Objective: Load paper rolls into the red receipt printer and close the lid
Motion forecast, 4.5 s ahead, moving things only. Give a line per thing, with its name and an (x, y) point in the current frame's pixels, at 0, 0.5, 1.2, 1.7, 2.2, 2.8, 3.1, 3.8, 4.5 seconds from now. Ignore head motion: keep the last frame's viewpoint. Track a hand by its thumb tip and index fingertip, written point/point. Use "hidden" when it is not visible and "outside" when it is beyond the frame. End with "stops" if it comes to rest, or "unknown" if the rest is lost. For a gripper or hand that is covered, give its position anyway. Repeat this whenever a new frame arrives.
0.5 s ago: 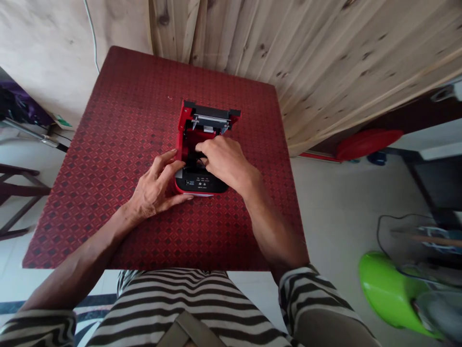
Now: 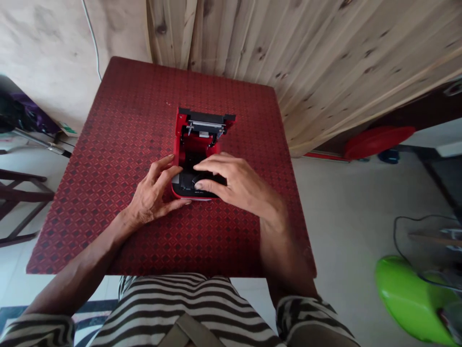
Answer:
red receipt printer's black-topped lid: (205, 121) (205, 121) (202, 148) stops
black paper roll with white end: (193, 164) (198, 166) (198, 178) (196, 180) (199, 166) (199, 166) (199, 166) (199, 166) (193, 158)
left hand: (189, 201)/(183, 169) (189, 147)/(181, 106) (190, 191)/(196, 162) (193, 207)/(197, 166) (185, 200)/(180, 169) (181, 197)/(181, 175) (182, 197)/(182, 177) (183, 196)/(178, 176) (183, 197)/(178, 174)
right hand: (197, 180)/(192, 170) (204, 182)/(200, 182) (211, 189)/(201, 190) (208, 192)/(199, 190) (225, 192)/(224, 176) (202, 200)/(218, 172) (201, 199)/(218, 171) (221, 186)/(226, 167) (196, 158)/(189, 156)

